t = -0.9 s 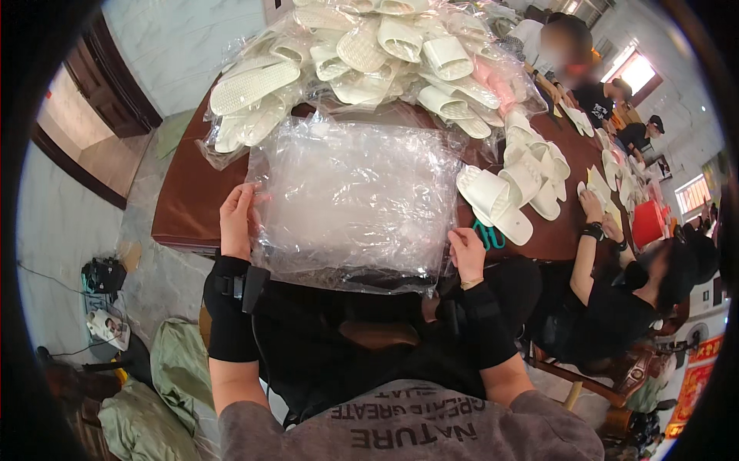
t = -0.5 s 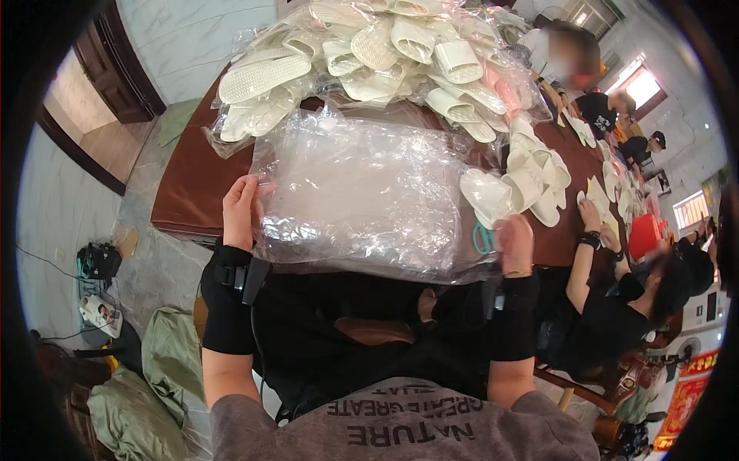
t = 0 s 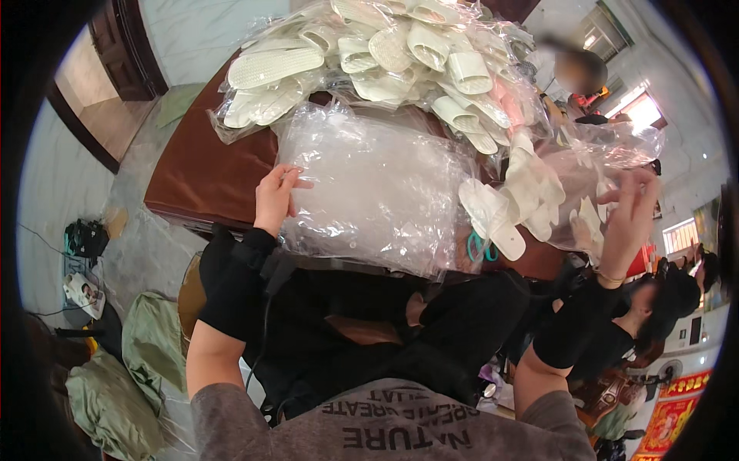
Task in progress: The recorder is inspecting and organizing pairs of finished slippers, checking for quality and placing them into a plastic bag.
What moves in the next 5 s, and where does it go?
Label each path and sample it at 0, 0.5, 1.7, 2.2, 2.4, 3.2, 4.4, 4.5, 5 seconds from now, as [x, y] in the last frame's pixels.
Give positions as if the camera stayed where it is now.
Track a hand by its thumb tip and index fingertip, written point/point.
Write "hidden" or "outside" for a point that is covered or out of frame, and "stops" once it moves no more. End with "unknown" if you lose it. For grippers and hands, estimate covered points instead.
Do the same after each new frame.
clear plastic bag: [591, 184] [370, 195] [391, 199] [376, 185] [381, 178] stops
left hand: [295, 172]/[300, 174] [306, 182]/[312, 181] [310, 178]/[313, 158] [296, 143]/[297, 116] [312, 144]/[323, 116] [326, 161]/[333, 133] [356, 213]/[360, 185] stops
right hand: [620, 175]/[619, 173] [345, 192]/[353, 187] [363, 240]/[372, 200] [401, 220]/[415, 190] [396, 224]/[408, 196] [405, 193]/[420, 171] [488, 205]/[487, 187] [486, 199]/[484, 186] [509, 199]/[509, 197]

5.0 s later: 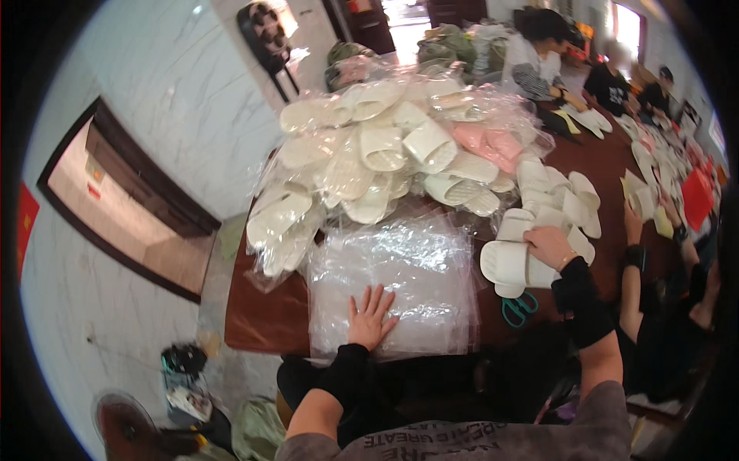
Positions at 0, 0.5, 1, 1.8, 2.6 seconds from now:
pair of white slippers: [522, 266] [596, 163] [590, 170] stops
bagged pair of cream slippers: [314, 152] [314, 152] [314, 152] [329, 166] [378, 237]
left hand: [397, 319]/[391, 293] [401, 317]/[395, 293] [399, 319]/[394, 294] [317, 164]/[321, 167] [278, 252]/[297, 237]
right hand: [532, 244]/[532, 242] [597, 156]/[592, 139] [433, 284]/[433, 261] [428, 285]/[429, 262] [428, 288]/[428, 268]

